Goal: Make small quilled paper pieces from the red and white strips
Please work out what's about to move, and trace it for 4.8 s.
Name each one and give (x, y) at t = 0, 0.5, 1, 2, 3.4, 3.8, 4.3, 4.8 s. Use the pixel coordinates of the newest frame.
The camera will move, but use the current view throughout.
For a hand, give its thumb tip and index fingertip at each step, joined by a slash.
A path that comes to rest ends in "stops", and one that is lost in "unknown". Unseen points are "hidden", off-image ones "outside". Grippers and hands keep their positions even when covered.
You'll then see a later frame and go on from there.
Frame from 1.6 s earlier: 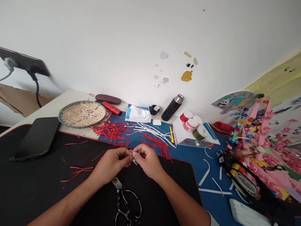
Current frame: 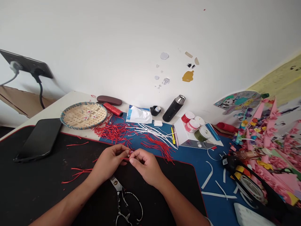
small red and white strip piece: (129, 156) (127, 155) (127, 152) (132, 157) (133, 157) (135, 155) (135, 154) (132, 152)
left hand: (134, 152)/(131, 155) (129, 146)/(127, 149) (128, 145)/(125, 146) (136, 153)/(133, 151) (139, 158)/(132, 163) (135, 159)/(134, 160) (134, 156)/(132, 158) (134, 152)/(129, 156)
right hand: (131, 159)/(131, 161) (129, 165)/(128, 167) (131, 161)/(130, 165) (133, 157)/(133, 161) (132, 159)/(133, 162) (133, 158)/(134, 162) (133, 156)/(135, 162) (130, 158)/(130, 166)

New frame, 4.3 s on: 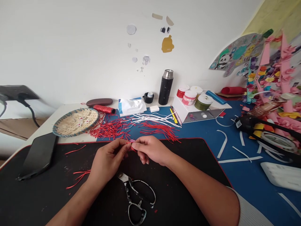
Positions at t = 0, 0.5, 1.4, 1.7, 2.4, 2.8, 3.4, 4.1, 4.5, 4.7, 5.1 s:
small red and white strip piece: (132, 143) (129, 141) (124, 142) (122, 140) (128, 146) (129, 147) (131, 145) (131, 144) (133, 145) (132, 144) (130, 143)
left hand: (130, 144)/(130, 148) (129, 140)/(126, 146) (126, 138)/(123, 143) (124, 138)/(123, 141) (131, 143)/(129, 149) (131, 143)/(130, 148) (134, 146)/(130, 149) (129, 147)/(131, 151) (133, 146)/(133, 146) (131, 144)/(130, 148) (129, 141)/(128, 145)
right hand: (130, 145)/(135, 150) (129, 148)/(131, 155) (128, 153)/(130, 162) (129, 146)/(131, 153) (130, 141)/(134, 147) (133, 143)/(134, 149) (133, 146)/(133, 150) (132, 146)/(134, 151) (133, 144)/(134, 149) (132, 145)/(134, 150) (130, 147)/(131, 154)

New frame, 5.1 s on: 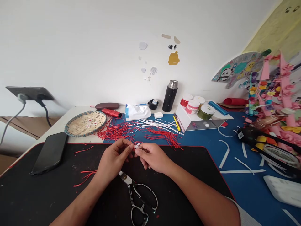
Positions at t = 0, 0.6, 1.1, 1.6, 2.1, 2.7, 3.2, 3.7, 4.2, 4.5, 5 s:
left hand: (135, 145)/(133, 149) (134, 145)/(132, 150) (133, 143)/(132, 148) (132, 141)/(130, 145) (139, 146)/(137, 146) (136, 147)/(134, 149) (136, 148)/(133, 151) (136, 149)/(134, 151) (136, 145)/(134, 147) (140, 149)/(139, 148) (139, 150)/(137, 150)
right hand: (135, 151)/(136, 157) (133, 155)/(135, 163) (132, 157)/(134, 165) (135, 146)/(138, 152) (138, 146)/(139, 148) (139, 145)/(139, 146) (139, 149)/(138, 150) (141, 149)/(140, 152) (140, 144)/(138, 145) (137, 147)/(138, 151) (136, 148)/(138, 152)

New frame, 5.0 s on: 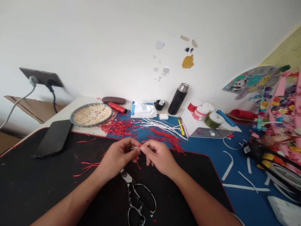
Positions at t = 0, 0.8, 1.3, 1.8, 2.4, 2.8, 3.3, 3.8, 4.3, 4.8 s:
left hand: (143, 149)/(141, 148) (144, 151)/(140, 149) (144, 153)/(140, 150) (143, 152)/(139, 150) (142, 152)/(139, 150) (142, 152)/(138, 149) (143, 152)/(141, 148) (141, 146)/(136, 153) stops

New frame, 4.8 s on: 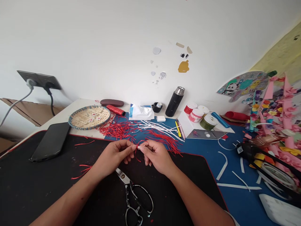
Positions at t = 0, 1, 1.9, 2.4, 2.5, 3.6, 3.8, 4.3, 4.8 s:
left hand: (140, 146)/(134, 154) (143, 154)/(138, 150) (140, 148)/(137, 144) (140, 150)/(138, 149) (140, 151)/(138, 150) (140, 153)/(136, 152) (141, 154)/(136, 153) (139, 154)/(136, 152) (141, 151)/(135, 158)

